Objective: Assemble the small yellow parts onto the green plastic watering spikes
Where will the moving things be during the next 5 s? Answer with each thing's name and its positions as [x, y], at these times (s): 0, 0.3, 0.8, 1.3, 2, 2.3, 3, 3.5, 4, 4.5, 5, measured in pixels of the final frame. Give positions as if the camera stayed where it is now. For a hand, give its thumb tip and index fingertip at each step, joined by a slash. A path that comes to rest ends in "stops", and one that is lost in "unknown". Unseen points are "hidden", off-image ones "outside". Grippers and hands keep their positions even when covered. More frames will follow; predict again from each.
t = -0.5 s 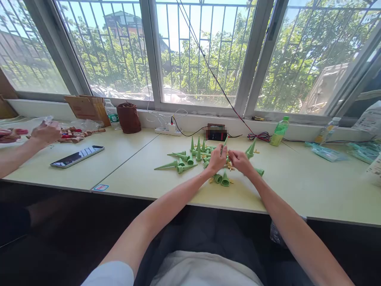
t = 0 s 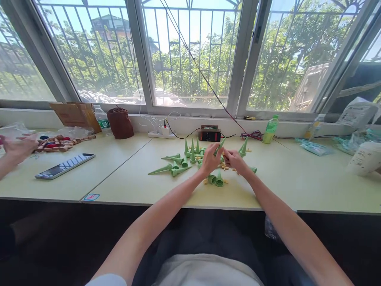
green plastic watering spike: [219, 147] [221, 147] [190, 131] [193, 143] [189, 146] stops
green plastic watering spike: [173, 157] [173, 157] [173, 157] [173, 157] [173, 157] [175, 156] [178, 155] [178, 151] [223, 137] [225, 151] [221, 150]
left hand: [223, 148]/[223, 148] [223, 149]/[222, 151] [194, 131]/[189, 137] [197, 143]/[190, 147] [193, 144]/[190, 145] [185, 149]/[183, 149] [182, 158]/[176, 159] [180, 153]/[176, 153] [213, 142]/[212, 139] [218, 156]/[222, 150] [221, 155]/[220, 147]
right hand: [223, 149]/[229, 157] [224, 144]/[226, 156] [221, 147]/[224, 160] [221, 149]/[224, 161] [219, 152]/[223, 163] [219, 153]/[223, 163] [219, 155]/[223, 163] [219, 154]/[224, 163] [228, 144]/[222, 153] [222, 148]/[220, 152] [221, 149]/[219, 150]

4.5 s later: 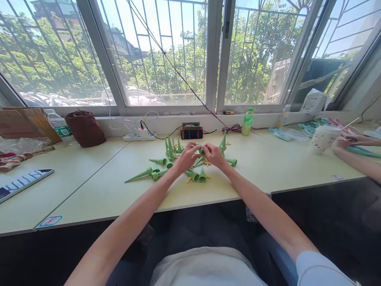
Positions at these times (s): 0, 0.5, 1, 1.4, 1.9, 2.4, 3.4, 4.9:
green plastic watering spike: [199, 150] [194, 149] [191, 148] [193, 152] [192, 153] [194, 154] [195, 156] [189, 155]
small yellow plastic valve: [202, 146] [200, 146] [202, 147] [203, 157] [203, 158] [204, 149] [203, 149] [200, 149]
right hand: [203, 146]/[201, 150] [202, 148]/[200, 148] [206, 150]/[205, 152] [204, 162]/[204, 162] [205, 161]/[204, 163] [205, 147]/[205, 147] [204, 146]/[205, 146] [200, 150]/[201, 149]

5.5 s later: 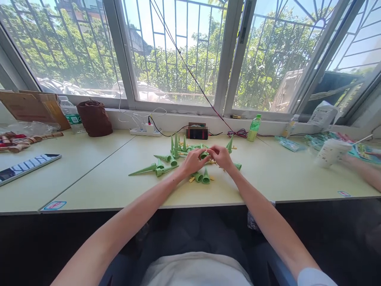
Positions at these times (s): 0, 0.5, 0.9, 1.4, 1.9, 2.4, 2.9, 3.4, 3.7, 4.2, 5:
left hand: [209, 156]/[208, 150] [206, 156]/[208, 144] [205, 156]/[207, 150] [204, 149]/[203, 148] [206, 148]/[205, 152] [207, 153]/[205, 152] [204, 145]/[204, 149] [204, 144]/[205, 153] [207, 149]/[208, 153] [210, 157]/[207, 148] [207, 156]/[206, 152]
right hand: [206, 149]/[208, 154] [208, 149]/[212, 158] [209, 149]/[214, 158] [212, 144]/[214, 153] [210, 146]/[211, 153] [209, 148]/[212, 156] [212, 144]/[213, 153] [209, 146]/[210, 153] stops

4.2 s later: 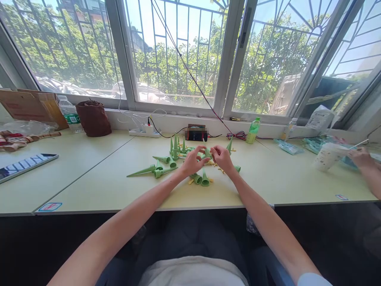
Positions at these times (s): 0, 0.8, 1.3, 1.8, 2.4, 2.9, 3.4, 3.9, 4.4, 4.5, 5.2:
left hand: [210, 159]/[207, 149] [207, 158]/[205, 153] [206, 153]/[206, 150] [210, 154]/[206, 149] [208, 151]/[206, 148] [202, 144]/[204, 156] [207, 148]/[209, 154] [209, 159]/[206, 145] [208, 158]/[209, 148] [208, 158]/[208, 149] [206, 147]/[204, 153]

